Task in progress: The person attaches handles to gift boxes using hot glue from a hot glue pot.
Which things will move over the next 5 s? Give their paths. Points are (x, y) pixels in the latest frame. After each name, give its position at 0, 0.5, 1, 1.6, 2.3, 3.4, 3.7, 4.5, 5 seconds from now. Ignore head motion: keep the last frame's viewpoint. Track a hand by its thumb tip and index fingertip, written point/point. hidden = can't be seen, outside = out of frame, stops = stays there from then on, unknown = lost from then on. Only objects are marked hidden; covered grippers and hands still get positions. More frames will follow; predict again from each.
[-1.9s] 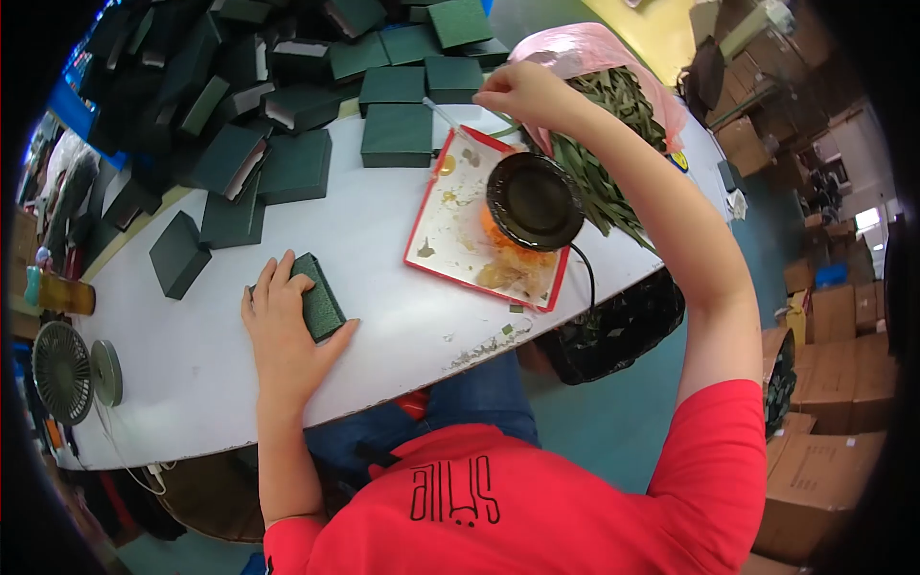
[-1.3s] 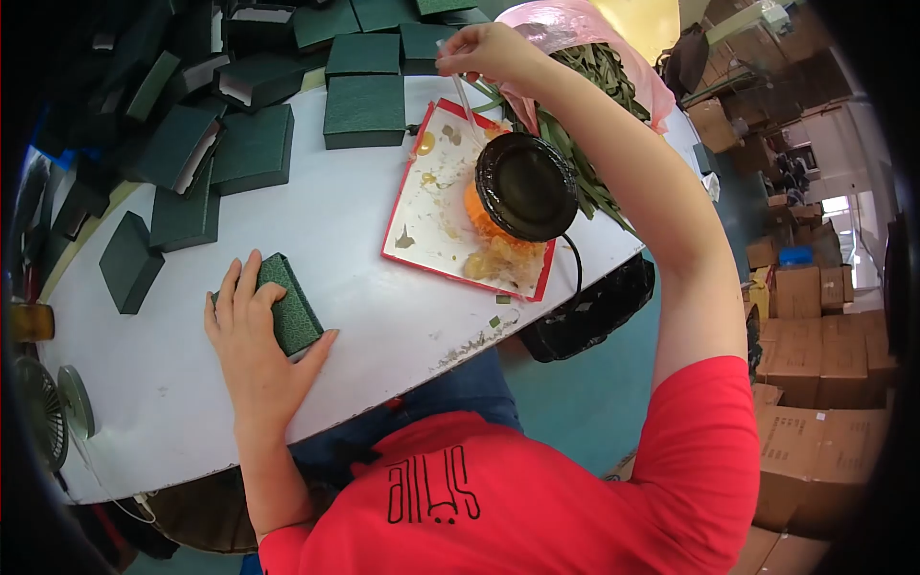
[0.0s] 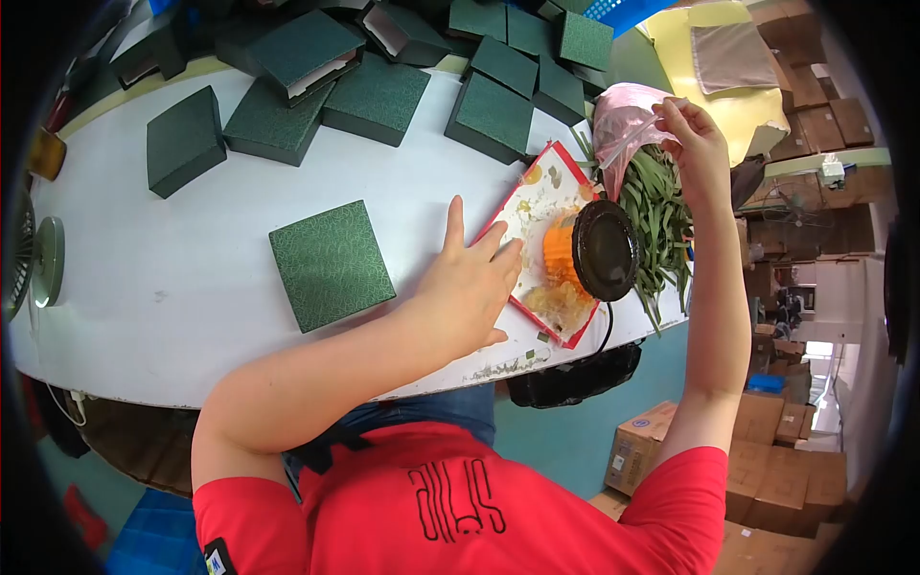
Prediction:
translucent glue stick: (643, 124) (692, 106) (661, 209) (616, 220) stops
dark green gift box: (331, 264) (331, 264) (331, 264) (331, 264) (342, 285) (389, 307) (357, 305) (382, 306) (382, 306)
olive green ribbon: hidden hidden hidden hidden hidden (705, 366) (618, 371) (576, 354) (601, 333)
left hand: (495, 331)/(512, 258) (493, 329)/(510, 259) (496, 328)/(511, 259) (501, 330)/(519, 261) (370, 348)/(370, 248) (404, 368)/(426, 261) (359, 367)/(400, 279) (406, 351)/(415, 275) (407, 352)/(415, 274)
right hand: (669, 104)/(664, 103) (731, 104)/(721, 93) (681, 150)/(665, 149) (653, 181)/(638, 183) (652, 351)/(647, 344) (713, 380)/(719, 375) (622, 375)/(621, 364) (589, 343)/(578, 333) (609, 332)/(599, 326)

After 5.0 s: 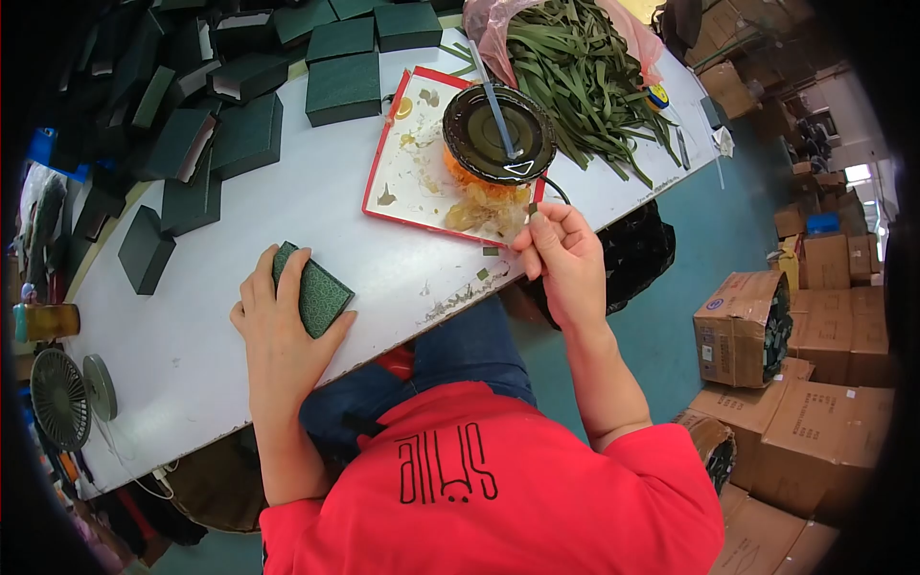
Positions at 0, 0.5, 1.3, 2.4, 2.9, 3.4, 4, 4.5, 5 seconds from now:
dark green gift box: (312, 290) (312, 289) (341, 298) (369, 317) (376, 315) (317, 323) (383, 320) (381, 321) (381, 333)
olive green ribbon: (532, 220) (533, 200) (481, 254) (410, 338) (445, 317) (455, 291) (498, 270) (491, 270) (484, 347)
left hand: (338, 320)/(302, 253) (336, 320)/(302, 255) (359, 340)/(331, 248) (370, 353)/(369, 264) (378, 356)/(366, 260) (343, 364)/(307, 272) (388, 364)/(387, 278) (385, 364)/(384, 281) (386, 377)/(384, 275)
right hand: (538, 215)/(529, 214) (538, 179)/(533, 192) (487, 260)/(488, 265) (406, 322)/(421, 331) (448, 312)/(417, 309) (543, 246)/(518, 237) (544, 187)/(536, 199) (531, 179)/(527, 196) (477, 272)/(482, 284)

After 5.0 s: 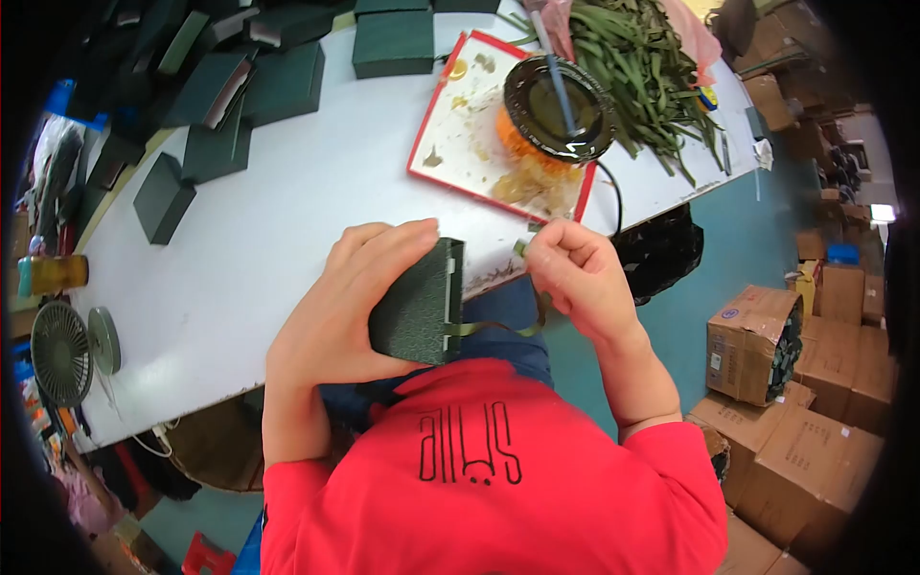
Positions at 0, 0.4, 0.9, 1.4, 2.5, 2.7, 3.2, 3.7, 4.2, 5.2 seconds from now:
dark green gift box: (418, 302) (420, 316) (426, 317) (383, 285) (280, 257) (283, 265) (290, 268) (294, 260) (293, 260) (367, 274)
olive green ribbon: (529, 328) (505, 349) (484, 327) (491, 286) (281, 239) (282, 277) (289, 276) (293, 266) (294, 266) (356, 294)
olive green ribbon: hidden hidden hidden hidden hidden (619, 198) (555, 216) (569, 210) (569, 213) (500, 326)
left hand: (419, 350)/(435, 239) (425, 363)/(441, 246) (421, 355)/(453, 262) (390, 329)/(384, 225) (303, 303)/(290, 273) (309, 312)/(288, 230) (314, 310)/(287, 231) (320, 298)/(292, 222) (322, 298)/(294, 222) (404, 331)/(375, 200)
right hand: (531, 248)/(533, 261) (467, 280)/(483, 297) (460, 281)/(475, 300) (566, 222)/(553, 214) (664, 171)/(672, 185) (650, 240)/(659, 250) (594, 197)/(584, 192) (604, 176)/(588, 191) (597, 159)/(594, 179) (470, 279)/(478, 286)

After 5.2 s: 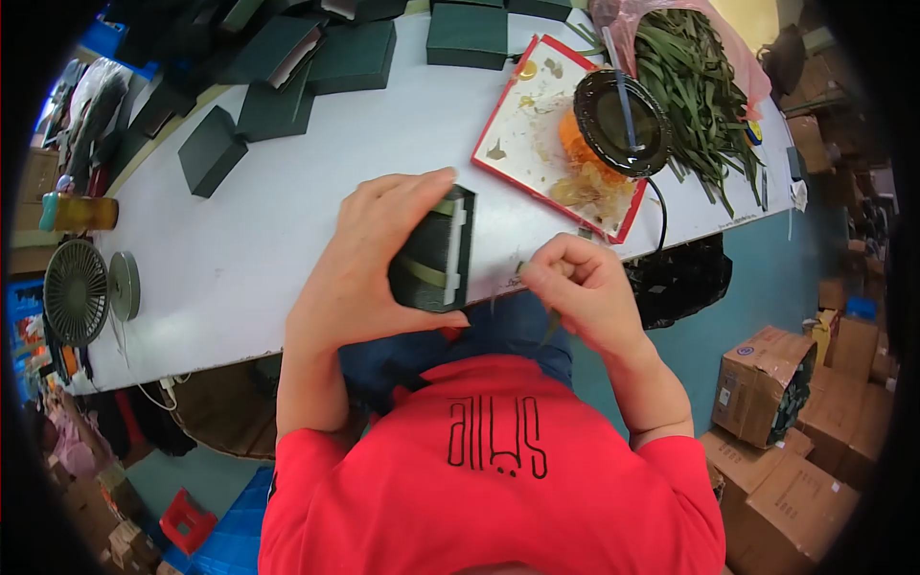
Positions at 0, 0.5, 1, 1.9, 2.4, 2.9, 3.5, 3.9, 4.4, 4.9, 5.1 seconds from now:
dark green gift box: (431, 250) (450, 262) (452, 265) (428, 260) (438, 264) (496, 268) (485, 265) (485, 285) (483, 290) (481, 294) (467, 283)
olive green ribbon: (417, 267) (435, 276) (452, 290) (401, 285) (409, 286) (474, 290) (464, 288) (464, 307) (464, 311) (463, 315) (446, 304)
olive green ribbon: (549, 319) (501, 357) (485, 310) (539, 270) (546, 268) (584, 280) (590, 284) (580, 330) (570, 335) (546, 327) (553, 288)
left hand: (455, 312)/(453, 178) (467, 325)/(483, 189) (463, 315)/(495, 212) (446, 320)/(425, 194) (443, 321)/(435, 200) (490, 328)/(518, 211) (484, 325)/(503, 205) (493, 351)/(519, 220) (491, 351)/(520, 226) (480, 349)/(517, 241) (473, 343)/(498, 226)
right hand: (528, 270)/(533, 279) (478, 295)/(495, 308) (478, 289)/(487, 301) (614, 247)/(597, 229) (651, 214)/(634, 209) (646, 180)/(631, 194) (644, 191)/(637, 210) (545, 259)/(546, 269) (519, 262)/(530, 279) (516, 269)/(517, 279) (566, 231)/(549, 219)

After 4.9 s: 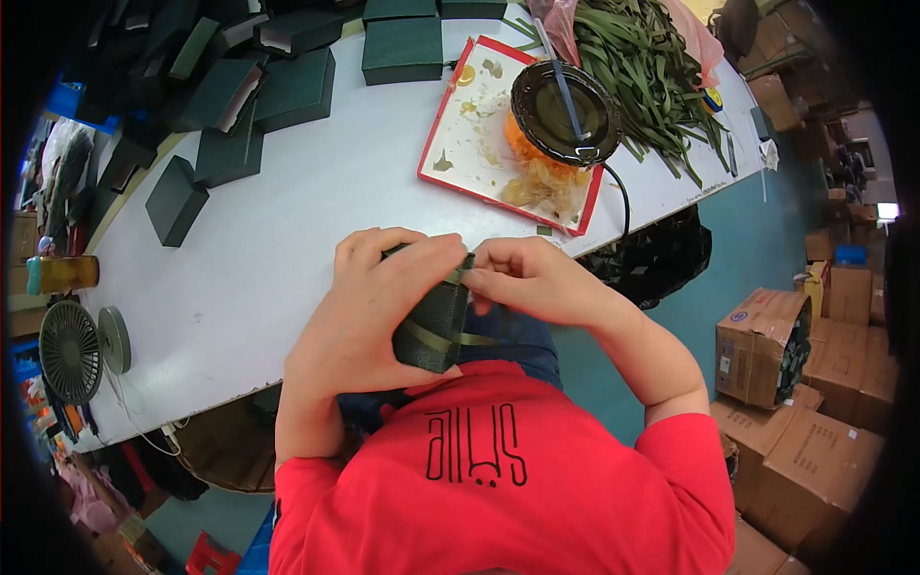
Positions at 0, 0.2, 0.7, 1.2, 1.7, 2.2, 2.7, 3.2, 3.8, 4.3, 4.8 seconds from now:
dark green gift box: (431, 312) (414, 303) (416, 310) (416, 305) (401, 304) (353, 305) (199, 310) (178, 364) stops
olive green ribbon: (420, 333) (401, 325) (406, 333) (402, 331) (387, 330) (347, 325) (199, 310) hidden hidden hidden hidden
olive green ribbon: (503, 335) (495, 299) (490, 319) (510, 299) (488, 300) (474, 285) (232, 228) (203, 249) (171, 274) stops
dark green gift box: (175, 201) (175, 201) (175, 201) (175, 201) (175, 201) (175, 201) (175, 201) (175, 201) (267, 251) (304, 248) (303, 254)
left hand: (445, 364)/(459, 255) (437, 359)/(438, 242) (436, 362)/(443, 257) (443, 362)/(441, 249) (431, 356)/(415, 232) (404, 356)/(360, 225) (230, 313)/(176, 275) (183, 236)/(149, 210) (275, 288)/(261, 222) (319, 275)/(300, 211) (325, 286)/(314, 218)
right hand: (471, 279)/(476, 288) (517, 234)/(499, 224) (460, 274)/(475, 271) (496, 234)/(479, 236) (535, 243)/(528, 262) (551, 226)/(536, 233) (586, 217)/(569, 204) (696, 186)/(687, 188) (714, 190)/(712, 191) (697, 181)/(700, 183) (702, 176)/(709, 169)

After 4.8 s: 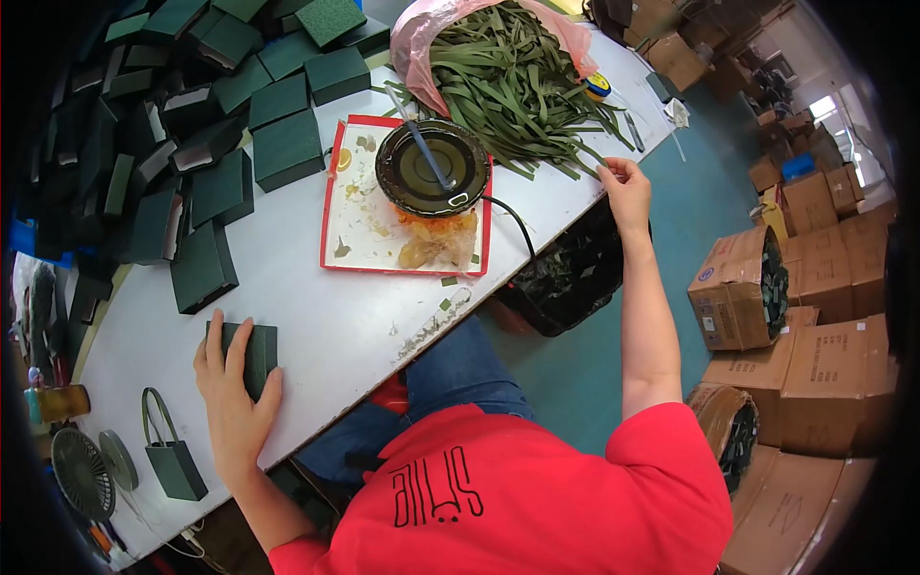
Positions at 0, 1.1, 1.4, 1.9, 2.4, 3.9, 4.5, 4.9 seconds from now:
dark green gift box: (247, 359) (255, 356) (255, 355) (258, 357) (279, 366) (318, 385) (311, 369) (324, 375)
olive green ribbon: (591, 154) (495, 313) (489, 286) (480, 265) (472, 247) (394, 424) (367, 371) (391, 363)
left hand: (271, 382)/(247, 328) (275, 375)/(242, 319) (275, 375)/(243, 320) (279, 383)/(251, 325) (299, 403)/(251, 325) (343, 419)/(305, 334) (333, 404)/(288, 324) (345, 406)/(293, 325)
right hand: (601, 167)/(607, 157) (516, 267)/(498, 260) (481, 252)/(463, 243) (481, 243)/(459, 236) (469, 214)/(471, 220) (361, 401)/(382, 400) (382, 354)/(377, 329) (389, 368)/(370, 369)

